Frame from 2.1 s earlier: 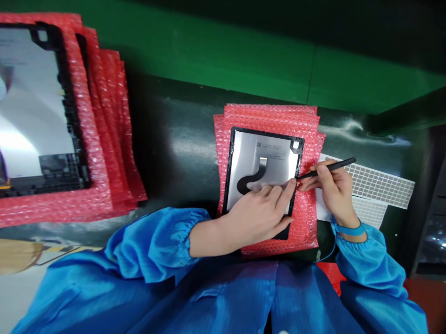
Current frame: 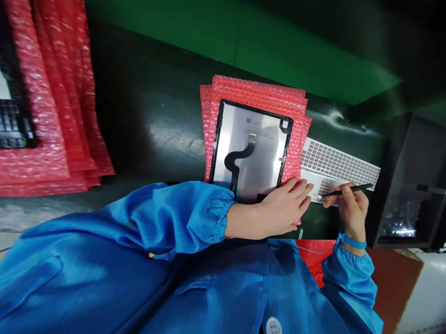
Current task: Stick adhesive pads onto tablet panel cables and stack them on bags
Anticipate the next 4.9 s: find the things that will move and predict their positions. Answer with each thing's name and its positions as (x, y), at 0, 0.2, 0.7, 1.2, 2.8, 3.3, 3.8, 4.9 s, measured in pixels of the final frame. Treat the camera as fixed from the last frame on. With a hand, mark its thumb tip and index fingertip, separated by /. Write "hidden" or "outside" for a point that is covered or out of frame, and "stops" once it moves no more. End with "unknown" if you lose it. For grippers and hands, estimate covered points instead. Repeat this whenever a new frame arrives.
black tweezers: (347, 190) (352, 176) (256, 119) (256, 121) (314, 151) (317, 149) (319, 152) (328, 150)
tablet panel with flex cable: (251, 155) (251, 155) (251, 155) (251, 155) (251, 172) outside hidden outside
red bubble wrap bag: (255, 153) (255, 153) (255, 153) (255, 153) (256, 172) outside hidden outside
left hand: (297, 225)/(310, 197) (300, 233)/(305, 206) (256, 199)/(262, 165) (253, 191)/(257, 170) (235, 148)/(220, 110) unknown
right hand: (344, 187)/(337, 191) (347, 170)/(338, 176) (238, 111)/(243, 125) (239, 114)/(241, 126) (312, 144)/(302, 147) (322, 147)/(314, 145) stops

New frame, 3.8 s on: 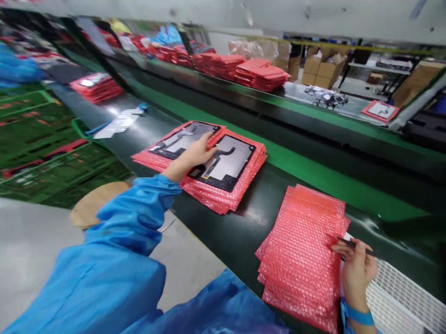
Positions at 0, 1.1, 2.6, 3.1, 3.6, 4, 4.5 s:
black tweezers: (355, 247) (365, 249) hidden hidden (390, 255) (388, 257) (354, 233)
tablet panel with flex cable: hidden outside outside outside (353, 282) (303, 239) (304, 232)

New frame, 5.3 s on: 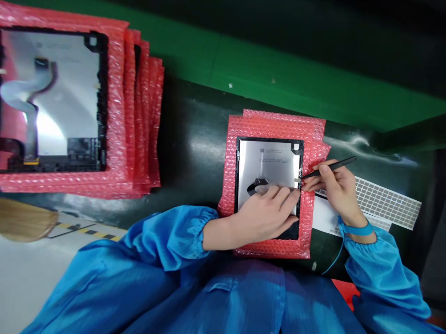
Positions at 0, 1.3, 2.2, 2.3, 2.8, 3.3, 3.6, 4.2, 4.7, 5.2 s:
black tweezers: (330, 168) (333, 167) (366, 237) (363, 238) (362, 236) (372, 235) (378, 219) (272, 156) stops
left hand: (295, 216)/(296, 191) (297, 214)/(295, 179) (313, 246)/(320, 214) (310, 257)/(322, 225) (305, 255)/(320, 225) (306, 256)/(322, 224) (311, 267)/(316, 239) (273, 225)/(280, 193) (268, 218)/(280, 193) (268, 223)/(275, 196)
right hand: (321, 164)/(314, 169) (326, 163)/(319, 167) (355, 232)/(347, 230) (351, 232)/(344, 228) (349, 231)/(344, 227) (366, 229)/(358, 230) (370, 211)/(362, 213) (260, 154)/(260, 159) stops

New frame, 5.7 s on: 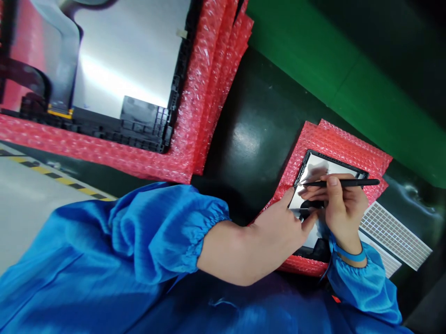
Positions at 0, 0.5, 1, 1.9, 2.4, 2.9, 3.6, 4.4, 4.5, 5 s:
black tweezers: (341, 183) (341, 183) (341, 181) (369, 211) (383, 223) (395, 234) (379, 220) (406, 226) (393, 220) (385, 216)
tablet panel with flex cable: (324, 204) (324, 204) (324, 204) (314, 209) (216, 61) (131, 45) (117, 40) stops
tablet panel with flex cable: hidden hidden hidden outside outside outside outside (360, 204) (332, 226) (314, 201)
red bubble wrap bag: (325, 202) (325, 202) (325, 202) (313, 212) (219, 60) (138, 61) (125, 56) stops
left hand: (290, 231)/(313, 210) (292, 228)/(311, 212) (295, 241)/(308, 212) (312, 201)/(307, 187) outside unknown
right hand: (330, 176)/(320, 178) (328, 176)/(318, 179) (328, 174)/(318, 176) (376, 207)/(357, 199) (393, 225)/(378, 210) (402, 233)/(381, 217) (380, 218)/(365, 209) (417, 227)/(392, 213) (402, 219)/(380, 208) (387, 213)/(369, 207)

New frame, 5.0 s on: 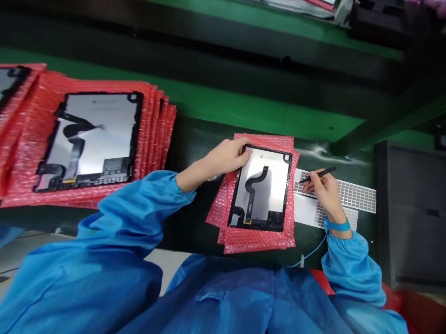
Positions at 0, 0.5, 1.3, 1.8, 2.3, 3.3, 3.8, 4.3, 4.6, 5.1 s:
black tweezers: (317, 175) (317, 175) (307, 171) (307, 171) (306, 171) (345, 204) (344, 202) (338, 187) (277, 163) (265, 157)
left hand: (248, 152)/(251, 144) (296, 216)/(296, 192) (280, 212)/(289, 194) (280, 211)/(287, 193) (282, 208)/(286, 187) (304, 242)/(310, 214) (300, 241)/(309, 214) (295, 242)/(293, 224) (266, 222)/(269, 191) (258, 209)/(264, 195)
right hand: (310, 171)/(310, 176) (309, 170)/(309, 176) (301, 167)/(298, 175) (299, 168)/(297, 175) (298, 169)/(297, 174) (336, 200)/(333, 201) (334, 199)/(331, 200) (332, 182)/(327, 187) (267, 159)/(269, 167) (256, 153)/(256, 160)

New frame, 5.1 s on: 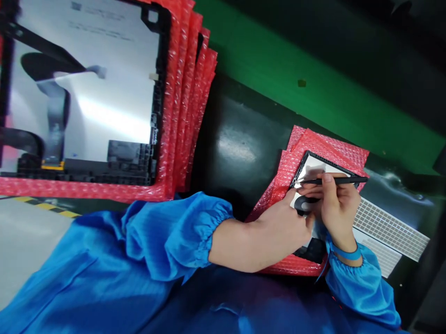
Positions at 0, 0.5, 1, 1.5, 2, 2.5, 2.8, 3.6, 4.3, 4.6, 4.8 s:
black tweezers: (334, 181) (333, 181) (342, 184) (360, 207) (376, 203) (379, 214) (373, 217) (360, 211) (357, 212) (364, 210) (371, 212)
tablet panel with flex cable: (317, 204) (317, 204) (317, 204) (309, 211) (271, 157) (73, 66) (83, 70) (83, 70) (83, 70) (83, 70) hidden
tablet panel with flex cable: hidden hidden outside outside outside outside outside outside (416, 135) outside hidden
red bubble wrap bag: (315, 202) (315, 202) (315, 202) (307, 214) (254, 170) (87, 94) (90, 90) (90, 90) (90, 90) (90, 90) hidden
left hand: (298, 229)/(307, 213) (297, 233)/(302, 216) (303, 238)/(303, 216) (287, 185)/(283, 189) (223, 110)/outside unknown
right hand: (324, 172)/(315, 175) (322, 173)/(314, 176) (341, 177)/(328, 179) (363, 203)/(345, 197) (385, 202)/(373, 198) (394, 214)/(367, 206) (365, 214)/(351, 211) (361, 206)/(344, 200) (357, 206)/(340, 204) (364, 205)/(346, 198) (371, 209)/(352, 201)

